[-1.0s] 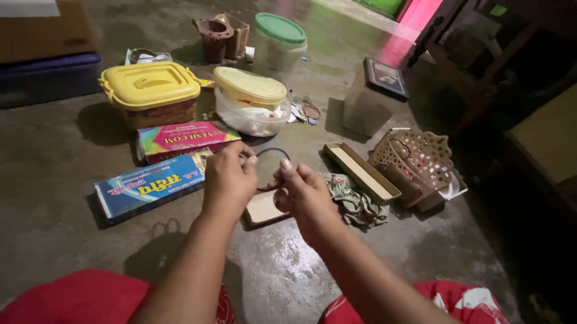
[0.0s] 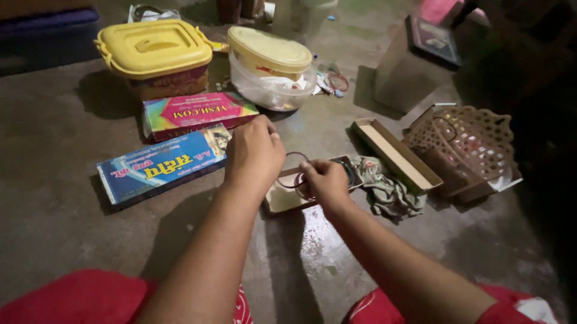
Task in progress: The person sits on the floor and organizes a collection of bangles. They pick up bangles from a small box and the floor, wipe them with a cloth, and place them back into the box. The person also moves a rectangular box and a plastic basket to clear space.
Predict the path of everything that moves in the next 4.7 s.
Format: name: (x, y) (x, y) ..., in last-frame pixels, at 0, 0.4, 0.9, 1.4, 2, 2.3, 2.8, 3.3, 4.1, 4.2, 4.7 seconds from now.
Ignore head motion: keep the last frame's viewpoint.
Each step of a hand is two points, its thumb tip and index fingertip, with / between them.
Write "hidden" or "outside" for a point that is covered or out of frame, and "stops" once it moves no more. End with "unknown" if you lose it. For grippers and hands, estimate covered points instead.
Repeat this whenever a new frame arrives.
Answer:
dark maroon bangles: (294, 171) (305, 177) (309, 182) stops
thin grey metallic bangles: hidden hidden hidden hidden hidden hidden (277, 163) (282, 161) (280, 203) stops
left hand: (276, 134)/(273, 133) (278, 137)/(276, 135) (280, 141)/(276, 138) (280, 142)/(277, 137) (281, 143)/(277, 140) (280, 144)/(277, 140) (276, 145)/(285, 140) (272, 148)/(264, 144) (276, 147)/(263, 145) stops
right hand: (303, 164)/(301, 171) (317, 180)/(320, 178) (318, 182)/(328, 176) (322, 182)/(334, 178) (322, 183)/(332, 179) (322, 183)/(333, 181) (295, 160)/(289, 163) (303, 153)/(296, 154) (289, 196)/(294, 194) (292, 196)/(293, 193) (296, 193)/(296, 187)

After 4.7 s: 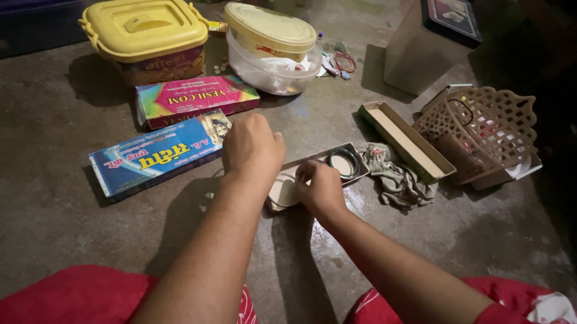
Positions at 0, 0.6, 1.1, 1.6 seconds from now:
right hand: (300, 182)/(300, 176) (280, 204)/(284, 200) (299, 185)/(313, 181) (298, 187)/(307, 180)

